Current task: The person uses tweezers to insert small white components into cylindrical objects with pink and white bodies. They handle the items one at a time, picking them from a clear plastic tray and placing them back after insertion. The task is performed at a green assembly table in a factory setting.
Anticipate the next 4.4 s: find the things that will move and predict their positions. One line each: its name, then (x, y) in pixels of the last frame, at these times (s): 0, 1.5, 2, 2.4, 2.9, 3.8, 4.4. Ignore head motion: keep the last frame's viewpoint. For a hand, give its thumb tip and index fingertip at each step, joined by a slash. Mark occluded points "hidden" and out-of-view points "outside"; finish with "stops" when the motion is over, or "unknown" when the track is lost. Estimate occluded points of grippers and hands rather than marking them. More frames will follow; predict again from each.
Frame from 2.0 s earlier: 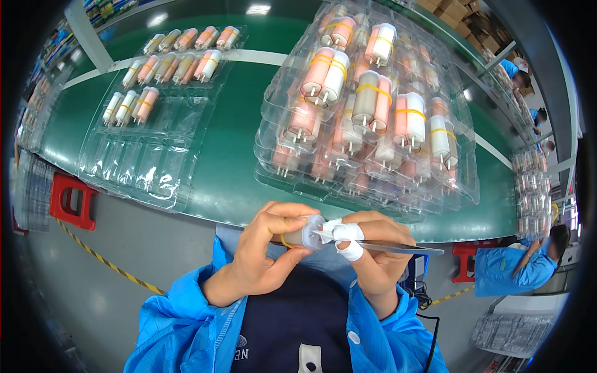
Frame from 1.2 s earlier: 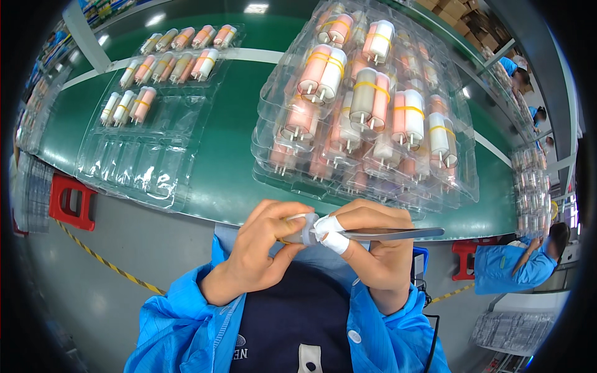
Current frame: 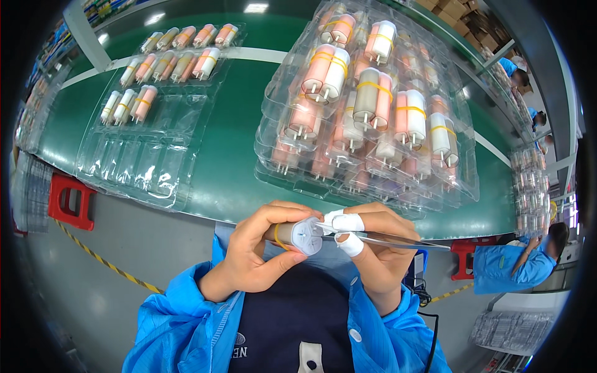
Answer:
left hand: (307, 254)/(309, 216) (307, 251)/(312, 222) (311, 261)/(299, 210) (305, 253)/(299, 196) (313, 254)/(307, 221) (305, 244)/(305, 217) (303, 239)/(306, 216)
right hand: (338, 239)/(340, 221) (337, 239)/(335, 228) (357, 247)/(363, 222) (343, 255)/(350, 228) (351, 237)/(358, 217) (336, 242)/(338, 227) (332, 237)/(331, 223)

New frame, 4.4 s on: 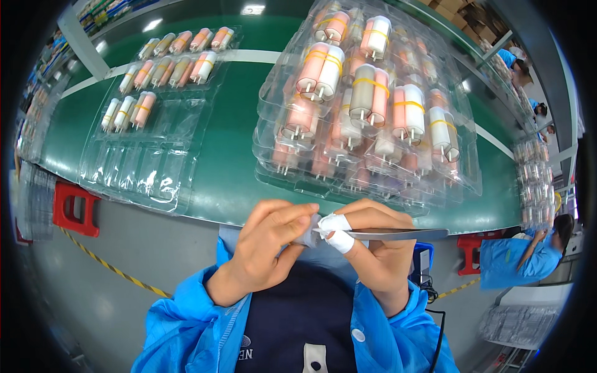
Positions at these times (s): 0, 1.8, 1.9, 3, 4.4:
metal tweezers: (384, 234) (423, 343) (426, 342) (480, 221) hidden
banded bundle of pink, white and gray cylinders: (300, 232) (295, 344) (295, 342) (478, 122) (471, 135)
stack of filled clear plastic trays: (367, 105) (367, 105) (367, 105) (367, 105) (369, 89)
left hand: (305, 239)/(307, 216) (250, 302)/(336, 266) (247, 298)/(335, 263) (463, 157)/(456, 94) (251, 69)/(262, 62)
right hand: (334, 236)/(332, 222) (369, 351)/(385, 337) (368, 350)/(385, 338) (477, 216)/(476, 205) (454, 189)/(444, 174)

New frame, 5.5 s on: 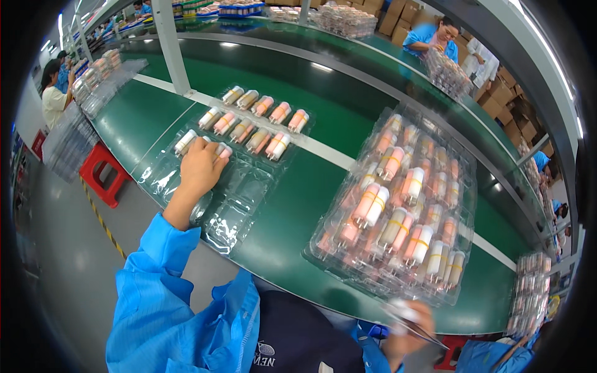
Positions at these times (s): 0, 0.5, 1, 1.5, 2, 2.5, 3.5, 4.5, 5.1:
metal tweezers: (415, 328) (345, 300) (384, 319) (379, 311) (377, 309) (378, 306) (382, 304) (379, 300) (380, 300)
banded bundle of pink, white and gray cylinders: (220, 155) (271, 227) (312, 285) (314, 289) (312, 292) (311, 291) (319, 283) (317, 279) (317, 277)
left hand: (224, 161)/(216, 150) (268, 242)/(275, 210) (303, 291)/(321, 270) (304, 295)/(329, 278) (299, 291)/(328, 279) (300, 292)/(328, 281) (322, 302)/(331, 266) (322, 297)/(329, 271) (322, 294)/(330, 268)
right hand: (393, 326)/(405, 312) (321, 298)/(327, 288) (347, 315)/(360, 297) (339, 308)/(350, 291) (339, 306)/(346, 289) (343, 300)/(347, 288) (348, 301)/(357, 284) (348, 293)/(354, 281) (346, 290)/(352, 280)

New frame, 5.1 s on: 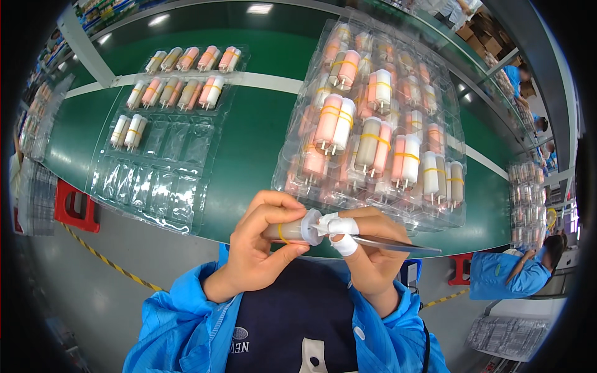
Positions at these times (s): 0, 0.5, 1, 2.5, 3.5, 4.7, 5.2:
metal tweezers: (378, 242) (372, 239) (377, 239) (374, 230) (373, 246) stops
left hand: (306, 248)/(305, 215) (302, 247)/(296, 214) (299, 255)/(295, 217) (297, 254)/(288, 218) (304, 251)/(299, 217) stops
right hand: (332, 238)/(335, 223) (327, 239)/(329, 223) (330, 238)/(335, 219) (327, 234)/(326, 216) (328, 244)/(334, 223) (325, 243)/(325, 226) (321, 241)/(318, 226)

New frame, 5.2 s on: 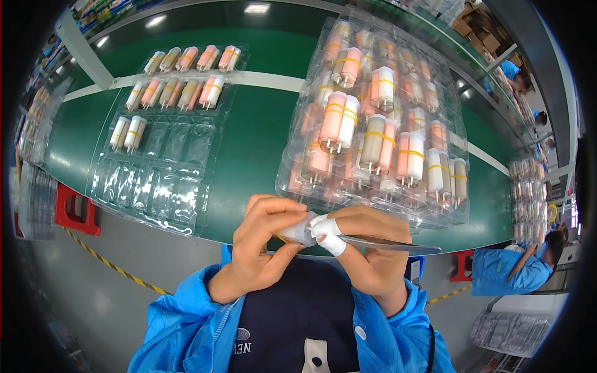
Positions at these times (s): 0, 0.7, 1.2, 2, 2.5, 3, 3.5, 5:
metal tweezers: (376, 242) (377, 234) (378, 235) (379, 235) (383, 241) (384, 239) (380, 243) (355, 249)
left hand: (305, 242)/(302, 216) (307, 251)/(299, 209) (309, 253)/(299, 210) (308, 253)/(299, 212) (308, 258)/(300, 216) (310, 257)/(301, 216) (306, 251)/(303, 217) (307, 252)/(299, 214)
right hand: (328, 241)/(325, 225) (334, 235)/(339, 215) (335, 235)/(340, 216) (338, 234)/(340, 217) (341, 239)/(344, 221) (340, 236)/(341, 221) (333, 237)/(333, 225) (328, 241)/(330, 229)

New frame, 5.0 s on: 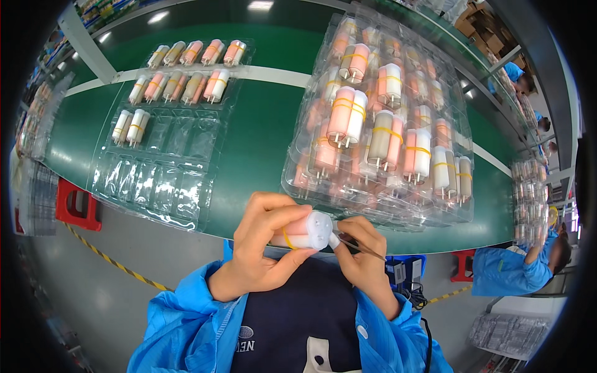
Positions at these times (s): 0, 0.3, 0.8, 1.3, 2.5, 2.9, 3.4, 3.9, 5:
metal tweezers: (359, 246) (360, 248) (361, 246) (387, 248) (383, 244) (382, 241) (381, 242) (385, 236) (391, 239)
left hand: (312, 248)/(305, 209) (317, 250)/(309, 209) (310, 247)/(304, 209) (314, 246)/(304, 215) (311, 242)/(311, 214) (308, 240)/(310, 211) (305, 239)/(310, 211) (306, 237)/(316, 212) (291, 232)/(319, 204)
right hand: (333, 237)/(335, 225) (331, 237)/(335, 227) (335, 239)/(340, 227) (344, 248)/(352, 226) (341, 240)/(346, 226) (341, 238)/(346, 222) (341, 239)/(346, 223) (339, 234)/(340, 219) (356, 240)/(359, 219)

